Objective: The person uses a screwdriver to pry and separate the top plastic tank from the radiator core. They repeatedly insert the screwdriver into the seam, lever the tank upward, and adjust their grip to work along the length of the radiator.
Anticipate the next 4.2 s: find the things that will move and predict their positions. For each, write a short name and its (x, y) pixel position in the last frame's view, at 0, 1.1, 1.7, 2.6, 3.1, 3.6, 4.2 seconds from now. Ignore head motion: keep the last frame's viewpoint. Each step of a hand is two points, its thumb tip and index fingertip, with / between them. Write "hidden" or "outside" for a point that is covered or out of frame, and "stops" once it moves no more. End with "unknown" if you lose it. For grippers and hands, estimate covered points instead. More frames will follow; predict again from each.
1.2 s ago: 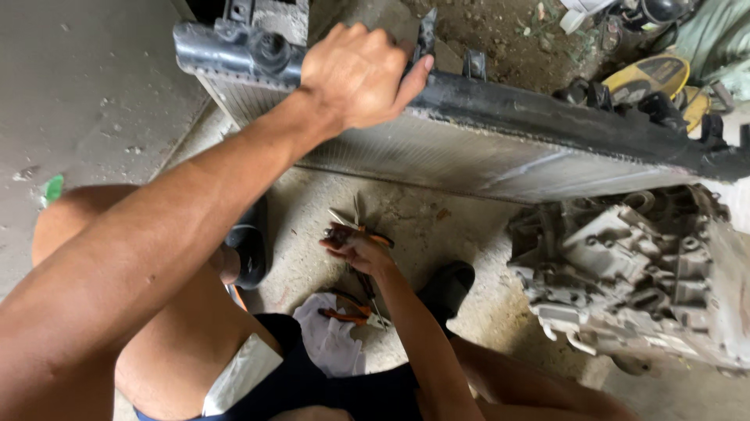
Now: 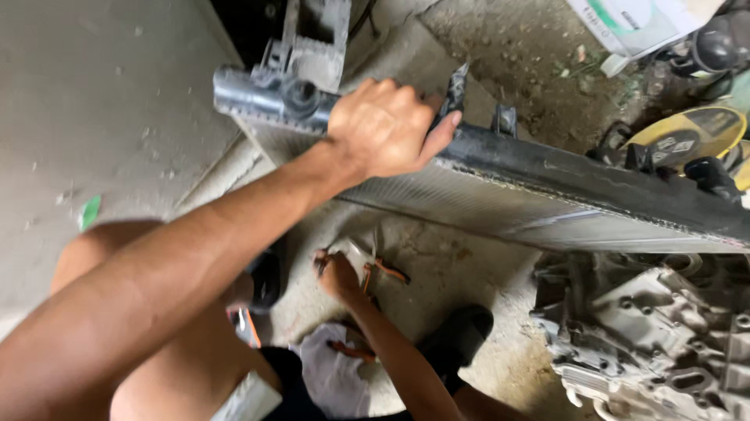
black-handled screwdriver: (322, 264) (322, 256) (324, 262) (314, 261) (326, 235) (328, 262) (314, 242)
left hand: (455, 123)/(409, 129) (460, 144)/(405, 162) (470, 122)/(418, 143) (474, 117)/(424, 132) (453, 123)/(405, 141) (457, 113)/(407, 124) (451, 120)/(399, 137)
right hand: (295, 246)/(309, 244) (293, 248)/(302, 242) (286, 240)/(293, 228) (285, 248)/(296, 242) (304, 222)/(315, 207) (293, 217)/(306, 204) (260, 249)/(261, 245)

